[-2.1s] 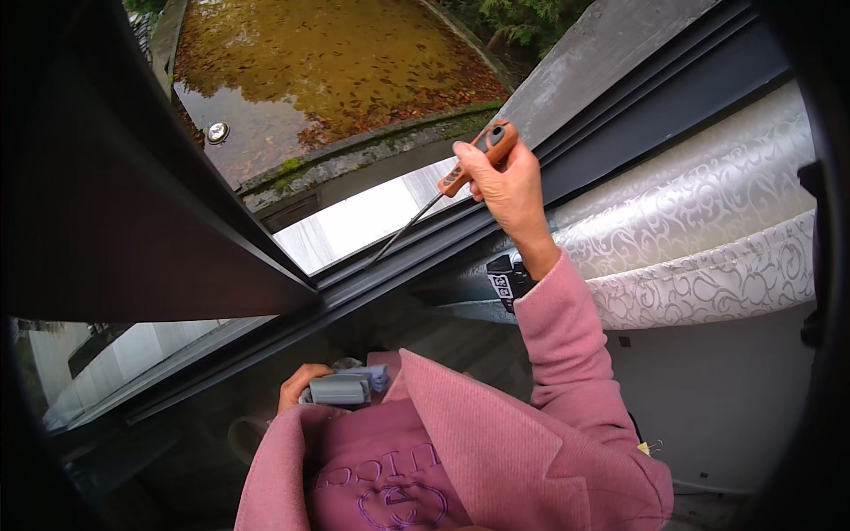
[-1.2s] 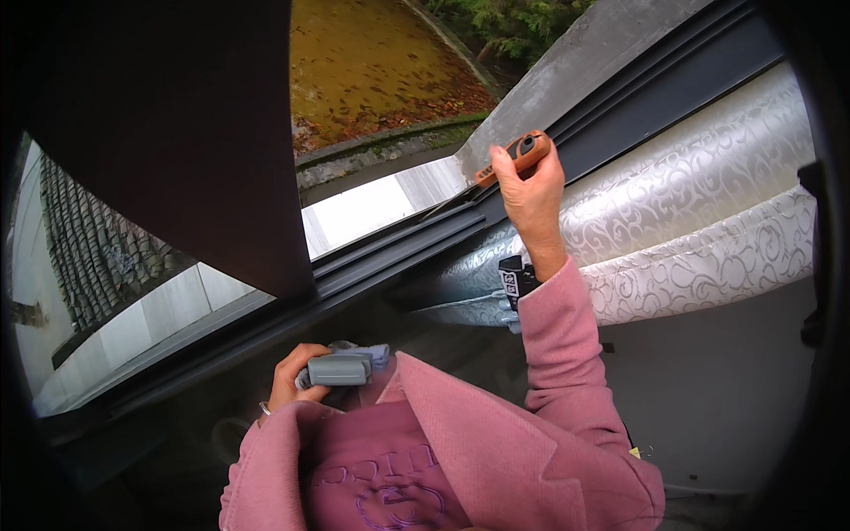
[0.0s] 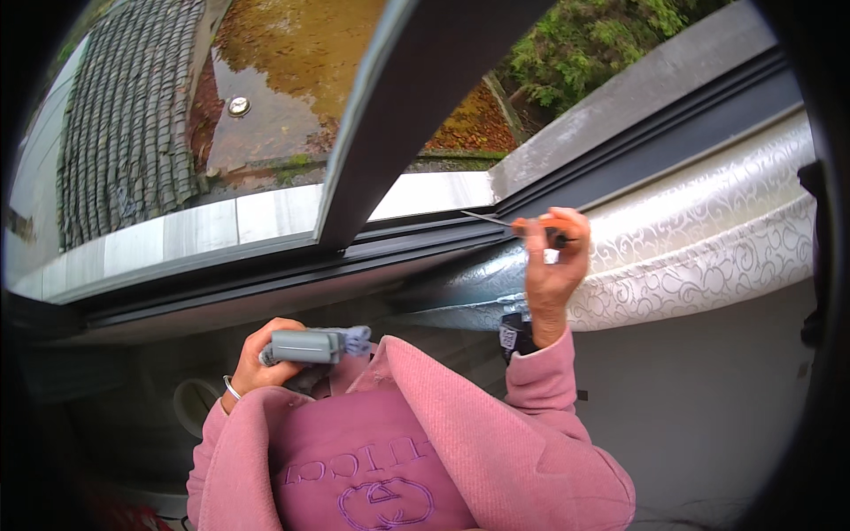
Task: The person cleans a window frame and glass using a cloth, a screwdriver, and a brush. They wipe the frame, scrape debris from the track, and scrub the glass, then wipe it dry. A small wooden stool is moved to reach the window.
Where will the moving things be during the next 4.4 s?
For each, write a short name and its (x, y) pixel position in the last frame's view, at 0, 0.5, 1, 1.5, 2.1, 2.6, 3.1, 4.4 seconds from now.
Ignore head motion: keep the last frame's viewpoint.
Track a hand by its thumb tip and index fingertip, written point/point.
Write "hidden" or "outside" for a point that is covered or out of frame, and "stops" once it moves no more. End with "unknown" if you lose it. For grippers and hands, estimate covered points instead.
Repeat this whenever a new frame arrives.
orange-handled screwdriver: (523, 227) (402, 232) (417, 228) stops
gray plastic track brush with blue pad: (312, 346) (415, 304) (427, 281) (418, 267) (409, 251) (402, 246) (403, 243) (410, 254)
gray cleaning cloth: (311, 378) (368, 314) (428, 245) (429, 241) (414, 279) (414, 278) (412, 278) (415, 285)
left hand: (302, 364)/(304, 336) (399, 308)/(409, 268) (421, 276)/(407, 251) (409, 267)/(407, 238) (402, 267)/(401, 242) (396, 266)/(400, 243) (397, 264)/(399, 241) (401, 272)/(404, 245)
right hand: (526, 225)/(550, 213) (394, 239)/(410, 208) (437, 238)/(447, 205) (460, 243)/(461, 220) (474, 248)/(474, 231) (472, 245)/(474, 227) (483, 246)/(498, 218) (483, 250)/(492, 225)

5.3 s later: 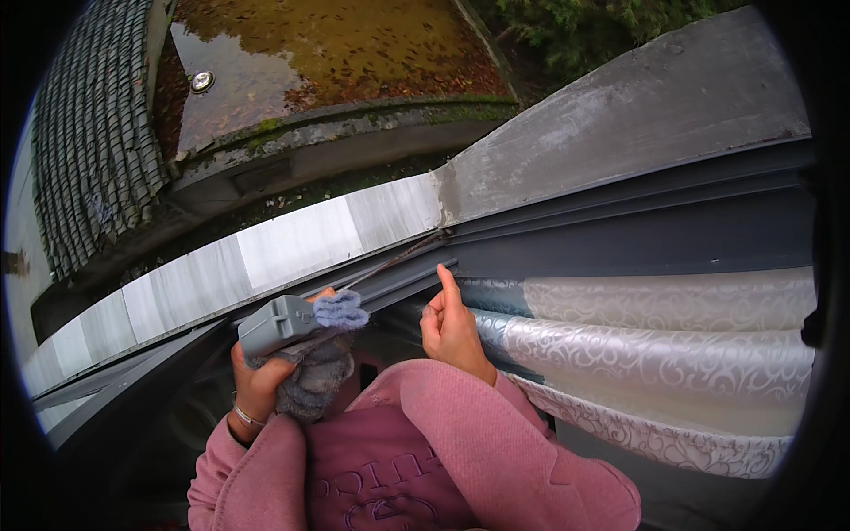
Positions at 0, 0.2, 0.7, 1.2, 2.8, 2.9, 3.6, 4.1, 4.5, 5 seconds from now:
orange-handled screwdriver: (325, 293) (332, 299) (362, 289) (333, 302) (221, 496) (221, 499) (206, 489) (185, 449) (170, 448) (170, 448)
gray plastic track brush with blue pad: (292, 323) (298, 326) (300, 326) (304, 330) (244, 517) (251, 521) (258, 497) (216, 455) (218, 472) (180, 468)
gray cleaning cloth: (317, 376) (322, 378) (329, 377) (335, 375) (289, 505) (294, 506) (292, 481) (257, 443) (265, 455) (218, 444)
green-brown bamboo stick: hidden hidden hidden hidden (180, 456) (180, 456) (187, 428) (177, 432) (163, 469) (151, 486)
left hand: (288, 360)/(295, 325) (295, 366)/(301, 329) (299, 367)/(302, 328) (304, 367)/(305, 329) (260, 524)/(249, 517) (265, 527)/(255, 521) (263, 499)/(260, 499) (221, 460)/(221, 460) (224, 475)/(221, 474) (189, 474)/(186, 474)
right hand: (426, 313)/(444, 268) (435, 298)/(457, 251) (436, 281)/(459, 234) (435, 273)/(458, 230) (315, 426)/(313, 412) (321, 435)/(320, 422) (221, 435)/(224, 434) (211, 420)/(213, 418) (220, 452)/(219, 451) (219, 464)/(216, 463)

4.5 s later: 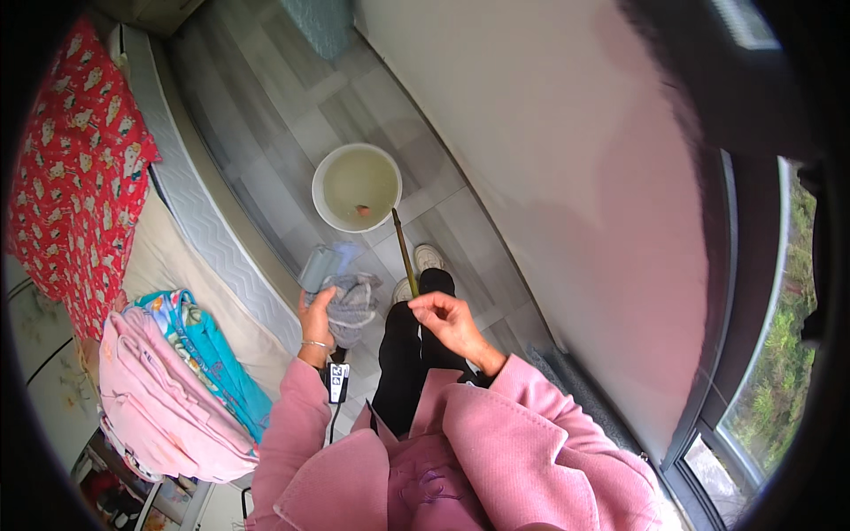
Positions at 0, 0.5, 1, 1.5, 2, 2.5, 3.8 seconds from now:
gray plastic track brush with blue pad: (323, 267) (309, 205) (320, 192) (349, 319) (349, 339) hidden hidden
gray cleaning cloth: (351, 305) (339, 235) (375, 212) (351, 195) (351, 195) hidden hidden
green-brown bamboo stick: (405, 255) (465, 317) (323, 203) (442, 346) (465, 419) (630, 529) (696, 456)
left hand: (331, 287)/(320, 272) (313, 231)/(300, 216) (324, 220)/(314, 204) (344, 325)/(343, 326) (361, 355)/(354, 345) (593, 472)/(605, 475) (682, 446)/(689, 443)
right hand: (415, 309)/(411, 303) (451, 354)/(445, 345) (392, 252)/(383, 241) (493, 356)/(488, 349) (489, 404)/(487, 394) (611, 481)/(634, 457) (630, 477)/(640, 471)

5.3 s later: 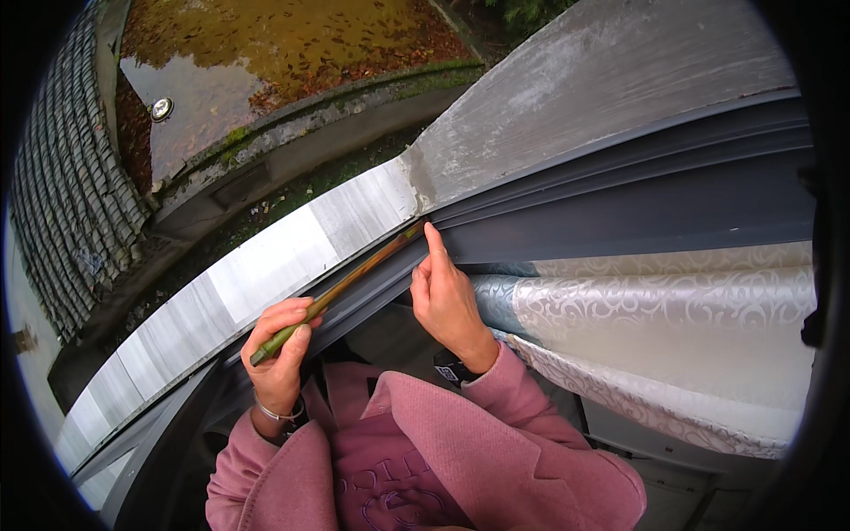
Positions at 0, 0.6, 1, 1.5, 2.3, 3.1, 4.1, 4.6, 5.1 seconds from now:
green-brown bamboo stick: (339, 288) (335, 292) (278, 287) (277, 286) (320, 314) (336, 289) (339, 292) (266, 292) (304, 324)
left hand: (303, 330)/(302, 313) (308, 329)/(305, 313) (267, 350)/(257, 338) (267, 338)/(264, 327) (286, 364)/(284, 353) (300, 326)/(305, 313) (302, 335)/(306, 320) (255, 353)/(250, 335) (270, 370)/(275, 360)
right hand: (418, 273)/(431, 225) (415, 261)/(429, 218) (344, 237)/(357, 172) (408, 274)/(410, 236) (417, 289)/(422, 247) (417, 288)/(425, 242) (411, 268)/(434, 215) (326, 255)/(330, 185) (405, 273)/(405, 243)

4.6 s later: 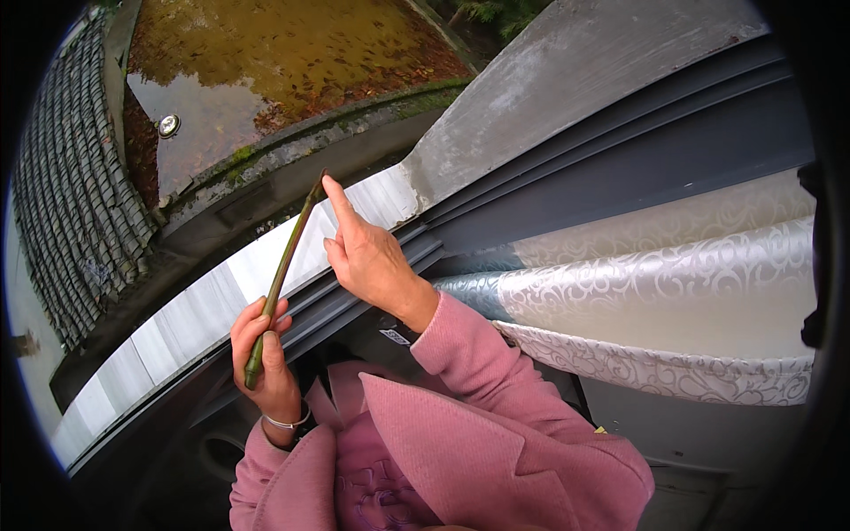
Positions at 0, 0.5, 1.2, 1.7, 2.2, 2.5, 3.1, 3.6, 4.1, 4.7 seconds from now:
green-brown bamboo stick: (282, 277) (315, 306) (334, 273) (336, 270) (327, 294) (339, 274) (337, 289) (345, 282) stops
left hand: (269, 333)/(265, 316) (282, 347)/(287, 338) (298, 314)/(300, 294) (286, 307)/(293, 291) (291, 326)/(300, 316) (308, 300)/(317, 290) (305, 325)/(313, 313) (311, 313)/(321, 302) (315, 321)/(323, 307) (314, 315)/(321, 300)
right hand: (336, 249)/(340, 185) (407, 267)/(407, 240) (409, 269)/(409, 240) (419, 288)/(418, 261) (421, 293)/(418, 267) (419, 289)/(416, 263) (421, 288)/(417, 262) (420, 288)/(416, 261) (421, 280)/(430, 237) (419, 258)/(429, 219)

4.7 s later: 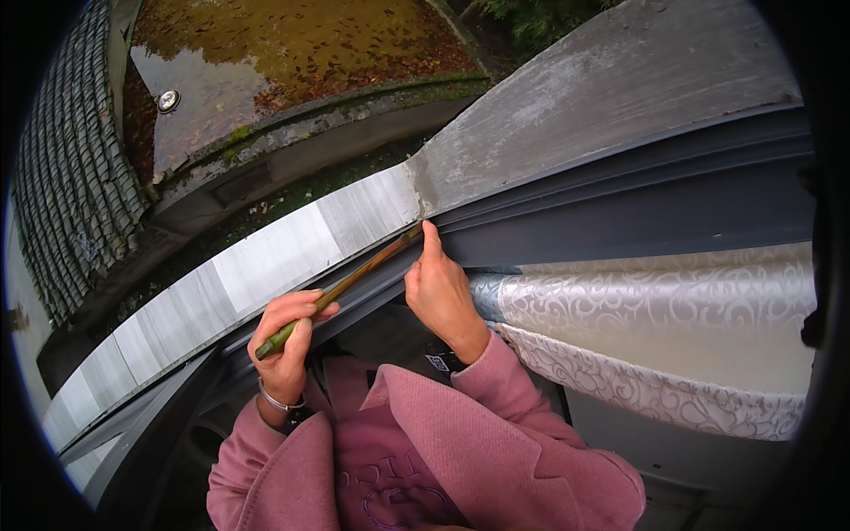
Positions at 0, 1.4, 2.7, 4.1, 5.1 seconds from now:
green-brown bamboo stick: (337, 291) (268, 297) (226, 477) (252, 453) (235, 501)
left hand: (305, 323)/(313, 307) (275, 354)/(275, 345) outside/(216, 523) (237, 491)/(233, 482) (234, 515)/(232, 507)
right hand: (418, 263)/(431, 222) (333, 321)/(328, 311) (283, 430)/(272, 419) (336, 253)/(365, 216) (235, 366)/(236, 364)

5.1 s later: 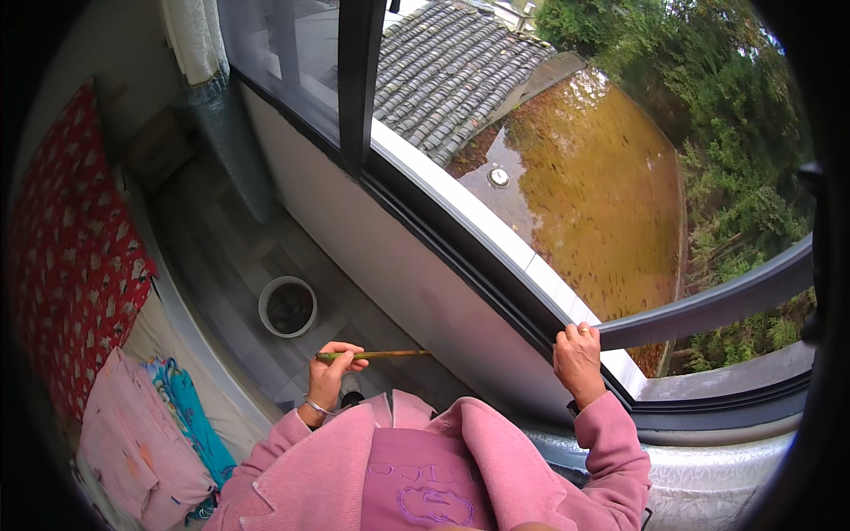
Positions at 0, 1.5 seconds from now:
green-brown bamboo stick: (372, 354) (403, 359)
dark-framed sliding window pane: (571, 173) (595, 188)
left hand: (347, 351)/(355, 349) (379, 348)/(383, 347)
right hand: (558, 345)/(563, 346) (619, 405)/(621, 406)

